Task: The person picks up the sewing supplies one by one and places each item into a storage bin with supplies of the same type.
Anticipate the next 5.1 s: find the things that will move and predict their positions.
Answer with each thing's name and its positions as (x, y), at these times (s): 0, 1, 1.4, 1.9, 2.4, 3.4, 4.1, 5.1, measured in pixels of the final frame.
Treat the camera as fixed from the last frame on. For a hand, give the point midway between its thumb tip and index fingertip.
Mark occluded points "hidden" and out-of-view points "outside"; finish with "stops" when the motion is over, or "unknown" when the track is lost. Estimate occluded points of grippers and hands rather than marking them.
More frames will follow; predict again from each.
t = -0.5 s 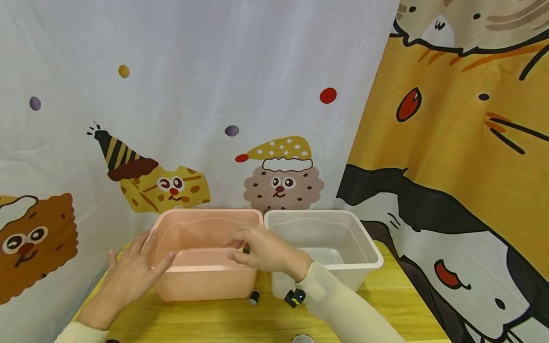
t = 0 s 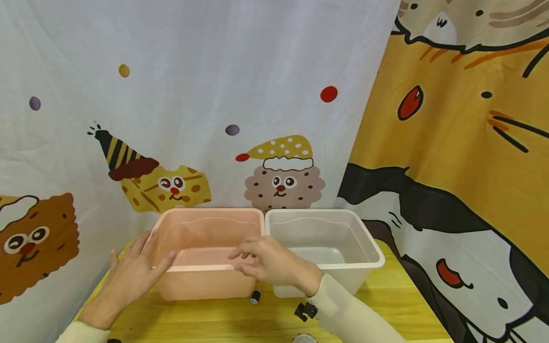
right hand: (232, 266) (246, 285) (248, 296) (254, 302) (256, 302) (254, 307) stops

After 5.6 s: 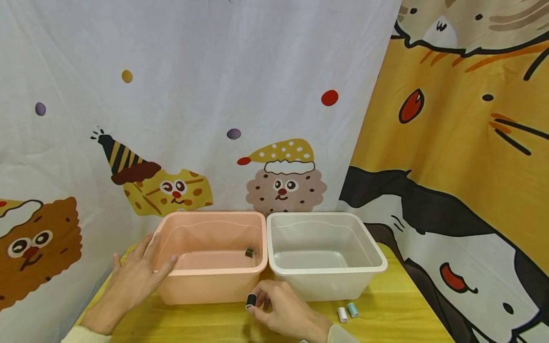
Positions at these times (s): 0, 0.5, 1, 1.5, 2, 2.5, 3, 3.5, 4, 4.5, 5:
black thread spool: (251, 301) (249, 298) (248, 297) (246, 293) (244, 283) (241, 268) (238, 251) (232, 238) (225, 232) (223, 226) (218, 227)
right hand: (251, 308) (249, 304) (248, 302) (245, 299) (245, 291) (240, 274) (239, 259) (232, 244) (226, 236) (222, 230) (217, 232)

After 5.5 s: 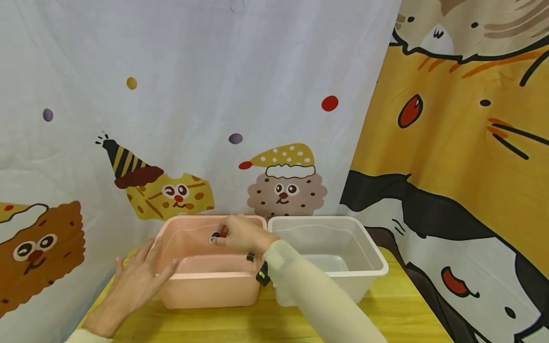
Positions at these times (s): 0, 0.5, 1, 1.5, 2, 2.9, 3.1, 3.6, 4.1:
right hand: (213, 245) (216, 248) (215, 244) (219, 245) (222, 248) (229, 258) (231, 261) (235, 271) (240, 276)

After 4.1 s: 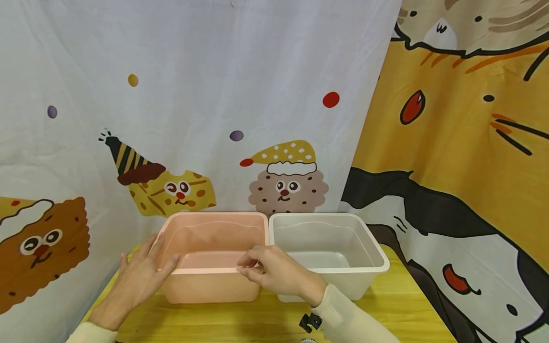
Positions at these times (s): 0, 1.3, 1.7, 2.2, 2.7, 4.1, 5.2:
right hand: (240, 271) (260, 291) (266, 299) (278, 306) (294, 309) (334, 307) (355, 312)

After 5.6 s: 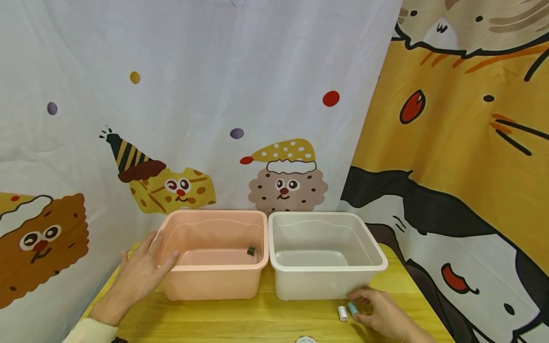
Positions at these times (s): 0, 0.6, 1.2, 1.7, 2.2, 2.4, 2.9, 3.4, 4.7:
light blue thread spool: (353, 309) (353, 309) (353, 309) (352, 308) (353, 306) (353, 305) (353, 302) (347, 299) (335, 297)
right hand: (352, 312) (353, 314) (354, 314) (354, 315) (355, 314) (356, 313) (355, 310) (350, 308) (338, 304)

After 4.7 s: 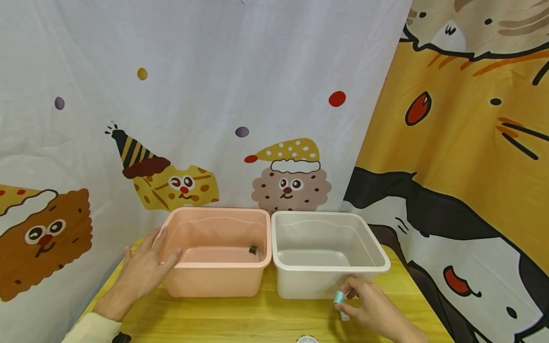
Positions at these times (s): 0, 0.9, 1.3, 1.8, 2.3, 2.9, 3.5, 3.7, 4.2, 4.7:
light blue thread spool: (339, 297) (325, 294) (320, 294) (308, 295) (297, 291) (283, 286) (272, 279) (269, 276) (262, 267) (254, 260)
right hand: (340, 304) (327, 302) (322, 302) (309, 302) (298, 298) (285, 295) (274, 287) (271, 284) (263, 273) (254, 266)

